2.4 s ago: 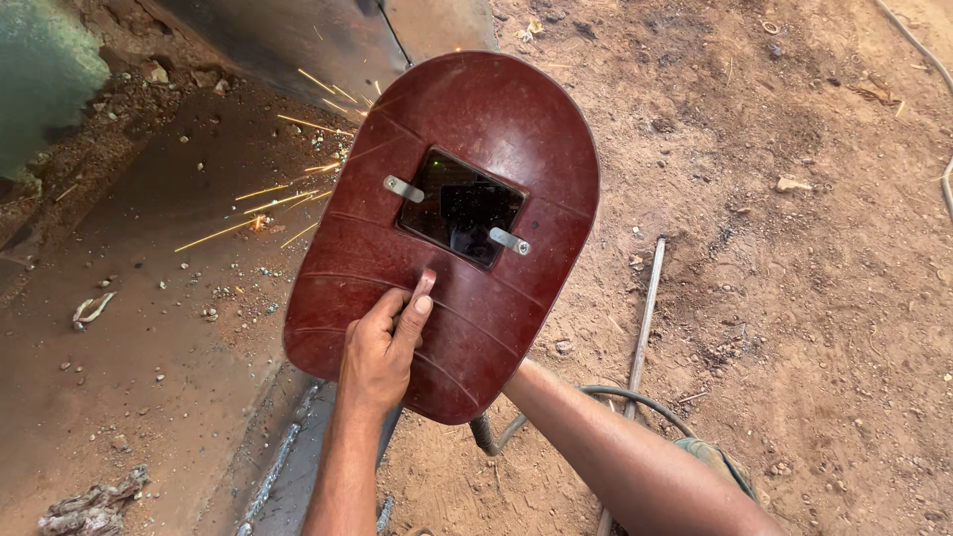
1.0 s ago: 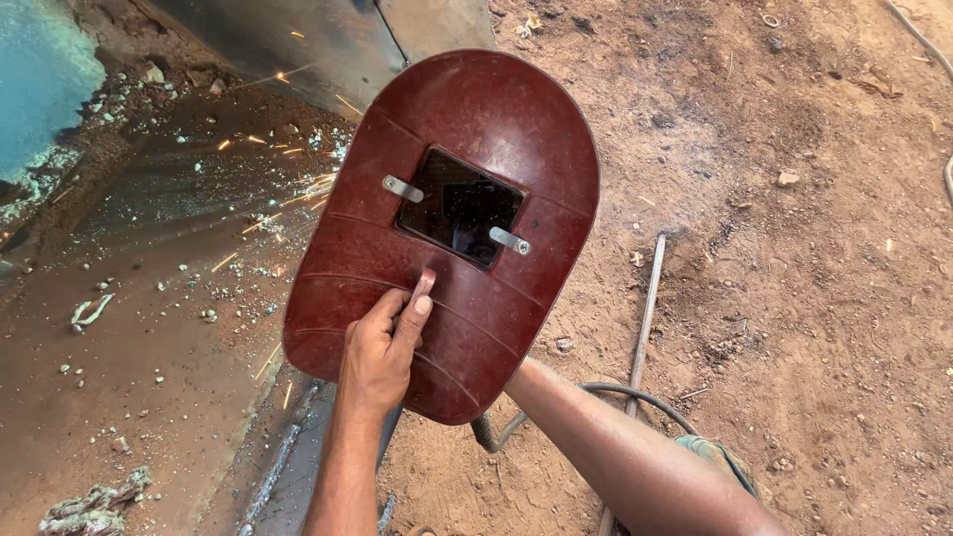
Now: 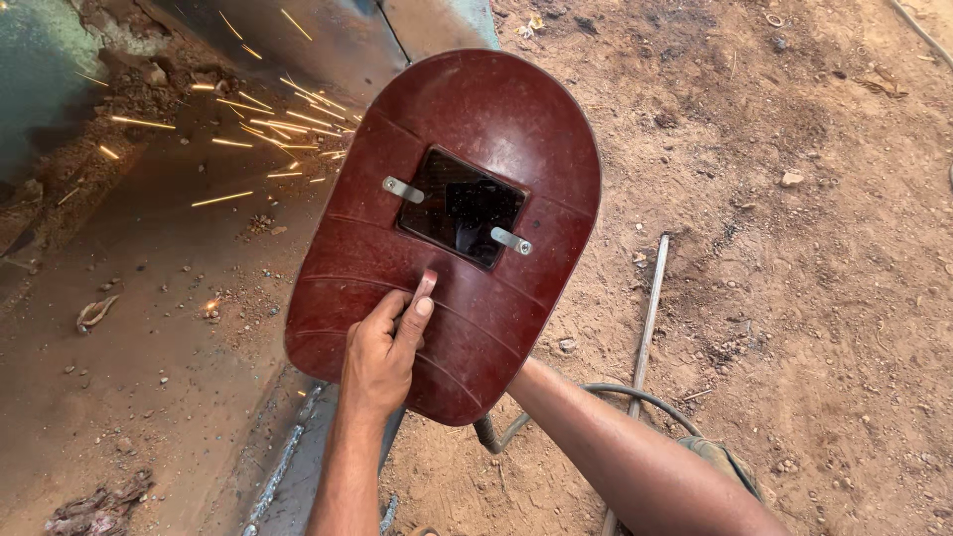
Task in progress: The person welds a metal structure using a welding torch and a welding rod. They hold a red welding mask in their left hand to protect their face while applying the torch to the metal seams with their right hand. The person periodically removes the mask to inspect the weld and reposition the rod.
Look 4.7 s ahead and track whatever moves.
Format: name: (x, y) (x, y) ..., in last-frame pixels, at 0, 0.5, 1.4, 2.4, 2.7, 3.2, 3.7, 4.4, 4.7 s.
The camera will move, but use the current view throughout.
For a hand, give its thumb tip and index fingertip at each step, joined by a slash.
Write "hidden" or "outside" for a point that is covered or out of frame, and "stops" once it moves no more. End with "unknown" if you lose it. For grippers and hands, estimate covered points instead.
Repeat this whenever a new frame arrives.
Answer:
red welding mask: (445, 235) (445, 236) (445, 235) (281, 203) (187, 239) (231, 232) (210, 222) (260, 222) (361, 215)
blue-handled welding torch with cable: hidden hidden hidden hidden (420, 318) (426, 306) (422, 390) (438, 414) hidden
left hand: (426, 296)/(426, 318) (426, 296)/(426, 317) (426, 299)/(428, 319) (321, 286)/(350, 307) (239, 300)/(287, 323) (281, 300)/(319, 319) (273, 299)/(312, 317) (302, 304)/(337, 327) (366, 300)/(376, 285)

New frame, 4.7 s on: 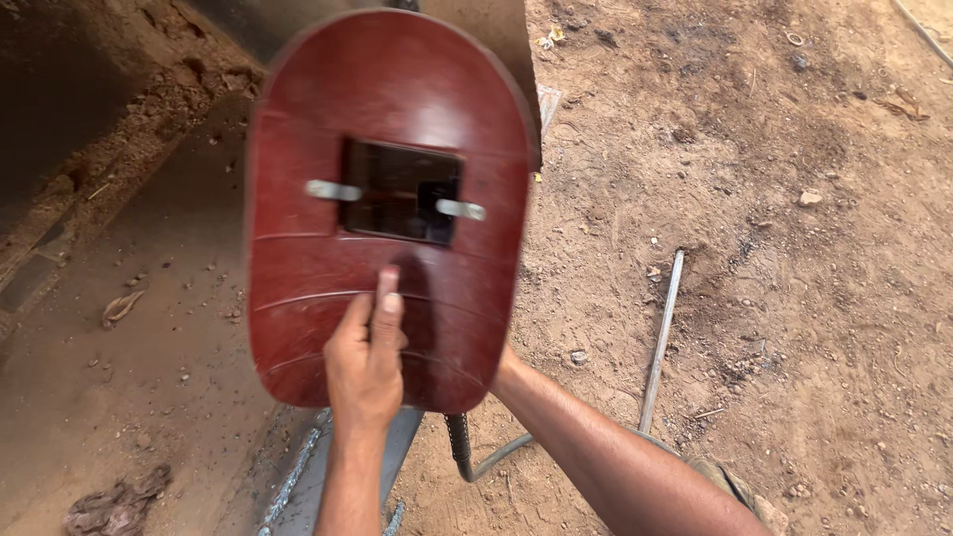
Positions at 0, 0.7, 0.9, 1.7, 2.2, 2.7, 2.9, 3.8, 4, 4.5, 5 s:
red welding mask: (392, 213) (455, 236) (450, 234) (450, 231) stops
left hand: (393, 297)/(400, 283) (436, 304)/(436, 310) (433, 304)/(434, 316) (433, 302)/(433, 324) (432, 301)/(433, 313) stops

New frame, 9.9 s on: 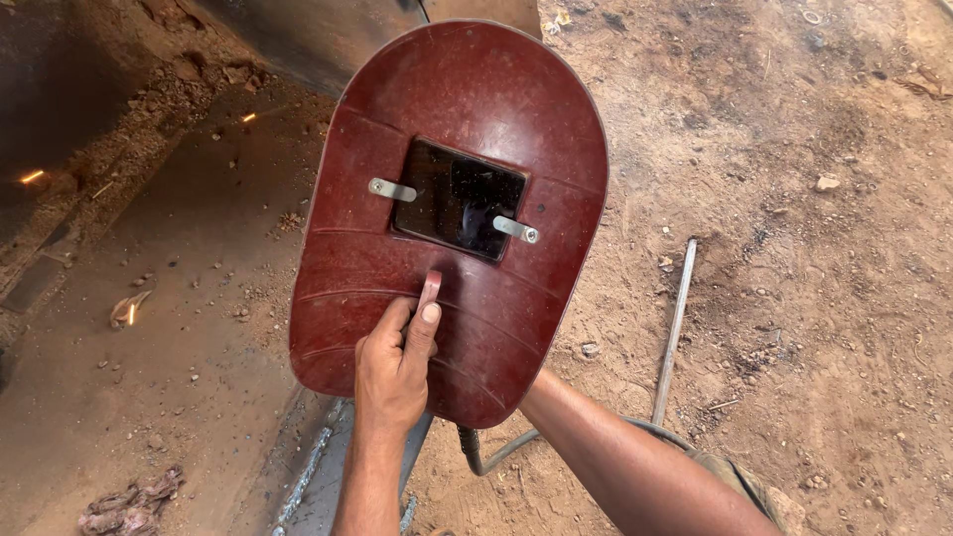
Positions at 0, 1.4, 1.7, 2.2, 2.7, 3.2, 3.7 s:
red welding mask: (448, 223) (448, 224) (448, 224) (445, 224) (445, 224) (444, 223) (255, 214)
left hand: (431, 306)/(438, 321) (432, 307)/(435, 319) (432, 307)/(437, 323) (430, 306)/(434, 320) (430, 306)/(436, 318) (430, 305)/(433, 317) (317, 302)/(350, 319)

